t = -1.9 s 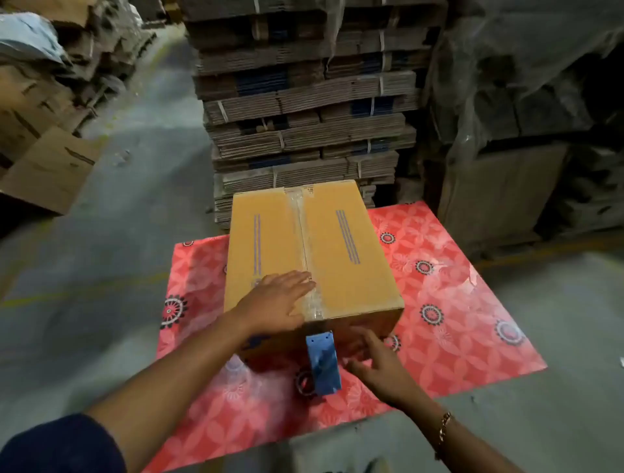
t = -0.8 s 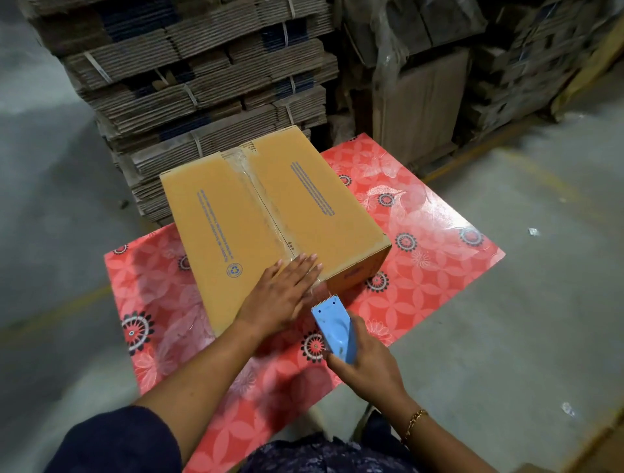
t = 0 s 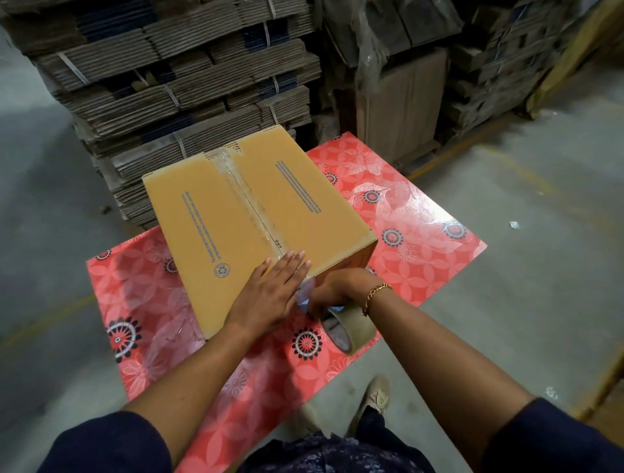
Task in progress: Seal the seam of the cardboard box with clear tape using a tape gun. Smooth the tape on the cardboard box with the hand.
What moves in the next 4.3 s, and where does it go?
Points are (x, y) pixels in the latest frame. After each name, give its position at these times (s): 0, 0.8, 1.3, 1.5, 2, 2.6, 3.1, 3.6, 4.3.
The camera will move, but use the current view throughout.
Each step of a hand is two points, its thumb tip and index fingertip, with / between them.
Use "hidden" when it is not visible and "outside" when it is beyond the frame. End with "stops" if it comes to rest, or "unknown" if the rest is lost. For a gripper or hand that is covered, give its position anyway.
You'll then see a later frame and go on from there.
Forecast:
blue tape gun with clear tape roll: (339, 322) (318, 336) (324, 338) stops
left hand: (294, 293)/(303, 260) (297, 290)/(304, 260) (298, 290)/(304, 259) (297, 289)/(304, 259) (302, 303)/(305, 260) (297, 289)/(304, 259) (303, 290)/(305, 261) (294, 308)/(289, 256) (289, 298)/(291, 256)
right hand: (309, 308)/(320, 308) (335, 361)/(318, 335) (316, 297)/(317, 303) (319, 301)/(319, 305) (314, 297)/(315, 300) (312, 292)/(314, 296) (335, 299)/(338, 292) (305, 287)/(309, 241) (314, 285)/(307, 242)

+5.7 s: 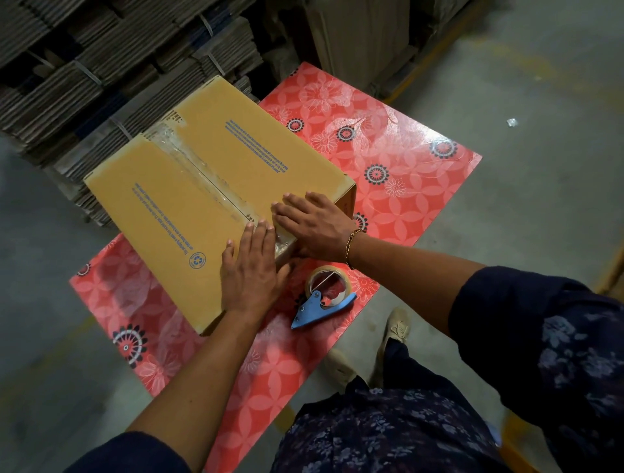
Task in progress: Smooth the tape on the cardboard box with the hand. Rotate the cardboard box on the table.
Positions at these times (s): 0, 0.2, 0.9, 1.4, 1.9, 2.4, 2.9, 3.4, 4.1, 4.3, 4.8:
brown cardboard box: (218, 195) (218, 195) (218, 195) (218, 195) (218, 195) (218, 195) (218, 195) (230, 201) (170, 247) (169, 246) (170, 255)
blue tape gun with clear tape roll: (325, 298) (325, 298) (325, 298) (325, 298) (315, 303) (321, 297) (334, 281) stops
left hand: (285, 270)/(265, 232) (280, 270)/(267, 234) (269, 279)/(267, 230) (278, 269)/(269, 234) (276, 279)/(264, 227) (279, 272)/(266, 225) (279, 259)/(258, 225) (188, 278)/(159, 292) (133, 344)/(126, 342) (134, 338)/(124, 344) (264, 269)/(267, 263)
right hand: (306, 253)/(286, 217) (306, 240)/(285, 217) (303, 239)/(277, 212) (296, 246)/(276, 212) (323, 316)/(323, 295) (350, 306)/(334, 301) (376, 305)/(361, 295) (341, 171)/(346, 165) (258, 224)/(251, 208) (269, 221)/(273, 210) (348, 280)/(366, 288)

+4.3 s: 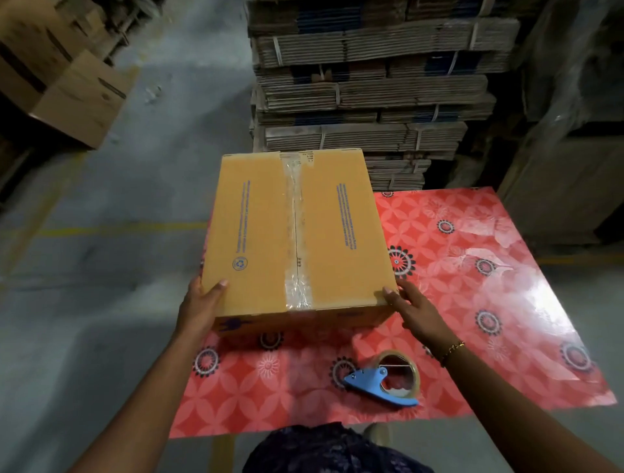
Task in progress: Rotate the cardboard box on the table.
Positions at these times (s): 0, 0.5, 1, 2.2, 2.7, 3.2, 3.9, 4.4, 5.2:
blue tape gun with clear tape roll: (384, 380) (383, 377) (436, 347) (500, 209) (506, 207) (480, 193) (388, 243) (373, 257) (373, 256)
left hand: (229, 280)/(216, 276) (358, 322)/(361, 319) (383, 321)/(391, 349) (505, 214)/(546, 221) (500, 208)/(532, 219) (464, 187)/(511, 204) (362, 246)/(369, 240) (350, 254)/(329, 230) (380, 314)/(378, 313)
right hand: (385, 289)/(388, 279) (398, 387)/(406, 409) (460, 336)/(451, 321) (535, 272)/(528, 308) (532, 268)/(556, 295) (514, 279)/(523, 300) (415, 312)/(425, 329) (395, 318)/(405, 334) (408, 310)/(392, 326)

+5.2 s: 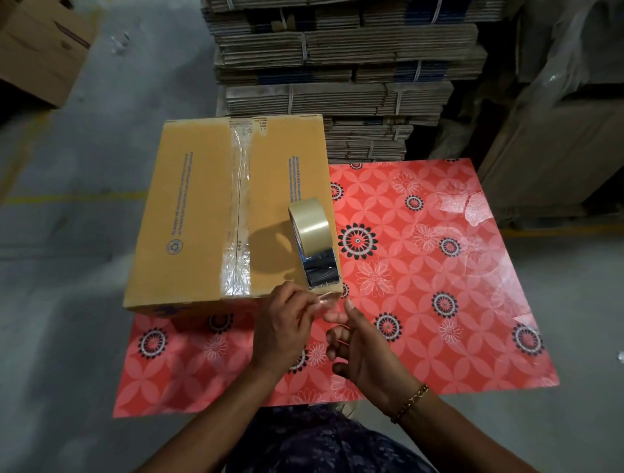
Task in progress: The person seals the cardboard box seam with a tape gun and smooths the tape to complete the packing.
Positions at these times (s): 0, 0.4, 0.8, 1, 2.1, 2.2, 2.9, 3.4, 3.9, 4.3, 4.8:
left hand: (316, 305)/(315, 303) (322, 307)/(320, 307) (321, 309)/(319, 308) (324, 306)/(321, 306) (329, 298)/(319, 302) (330, 297)/(318, 302) (323, 286)/(337, 292) (324, 293)/(331, 294) (319, 288)/(324, 302) (313, 290)/(316, 320) (290, 279)/(298, 280)
right hand: (339, 304)/(325, 320) (339, 307)/(339, 299) (339, 306)/(337, 300) (343, 301)/(343, 301) (333, 294)/(335, 299) (333, 293)/(333, 299) (333, 290)/(331, 295) (336, 295)/(329, 295) (334, 284)/(336, 303) (335, 290)/(338, 304) (357, 247)/(350, 246)

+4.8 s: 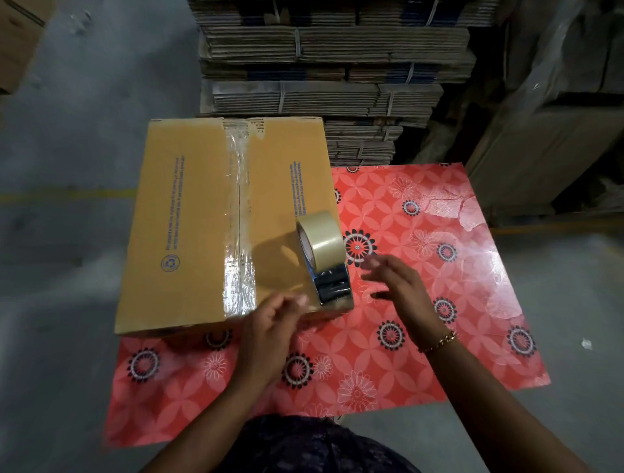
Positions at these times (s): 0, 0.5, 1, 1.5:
blue tape gun with clear tape roll: (325, 257) (342, 254) (440, 267) (441, 254)
left hand: (306, 299)/(312, 300) (347, 253)/(354, 253) (451, 262)/(458, 261) (455, 242)/(457, 247)
right hand: (373, 263)/(362, 260) (362, 244)/(339, 238) (463, 254)/(439, 259) (457, 243)/(448, 247)

